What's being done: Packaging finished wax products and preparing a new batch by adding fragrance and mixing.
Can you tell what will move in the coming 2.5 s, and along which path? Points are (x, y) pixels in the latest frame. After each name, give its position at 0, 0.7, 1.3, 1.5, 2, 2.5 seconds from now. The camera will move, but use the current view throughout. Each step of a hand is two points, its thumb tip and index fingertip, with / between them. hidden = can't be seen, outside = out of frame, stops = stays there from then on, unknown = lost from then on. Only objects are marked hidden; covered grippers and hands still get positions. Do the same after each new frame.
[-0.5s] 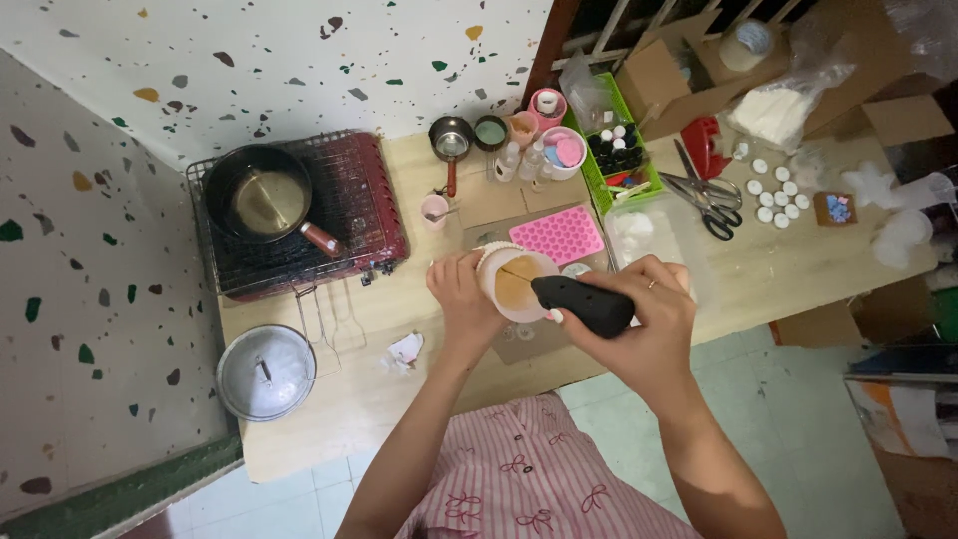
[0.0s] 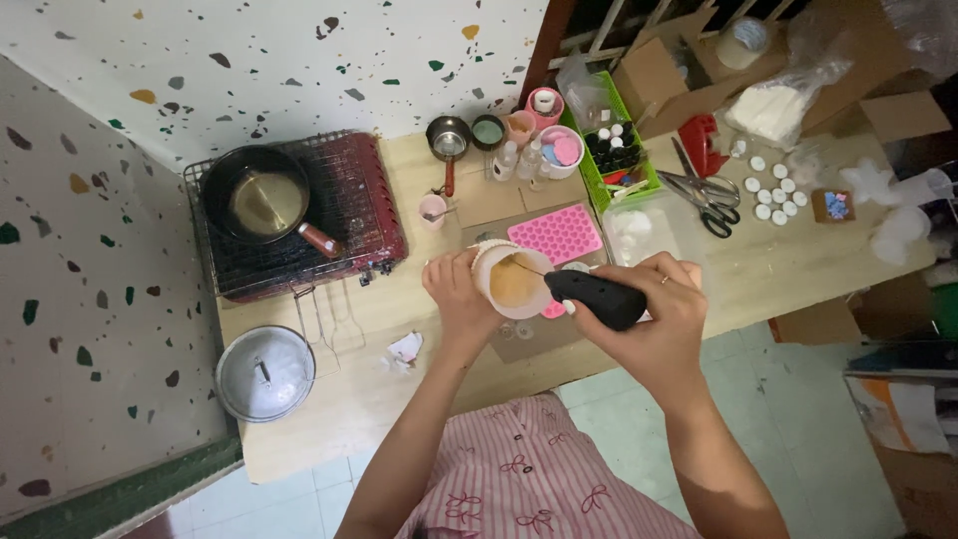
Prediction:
black handheld electric frother: (596, 296) (588, 296) (592, 291) (597, 294) (581, 310) (589, 307)
right hand: (575, 307)/(598, 275) (567, 307)/(589, 273) (568, 301)/(592, 267) (572, 302)/(596, 273) (560, 318)/(580, 288) (569, 316)/(590, 287)

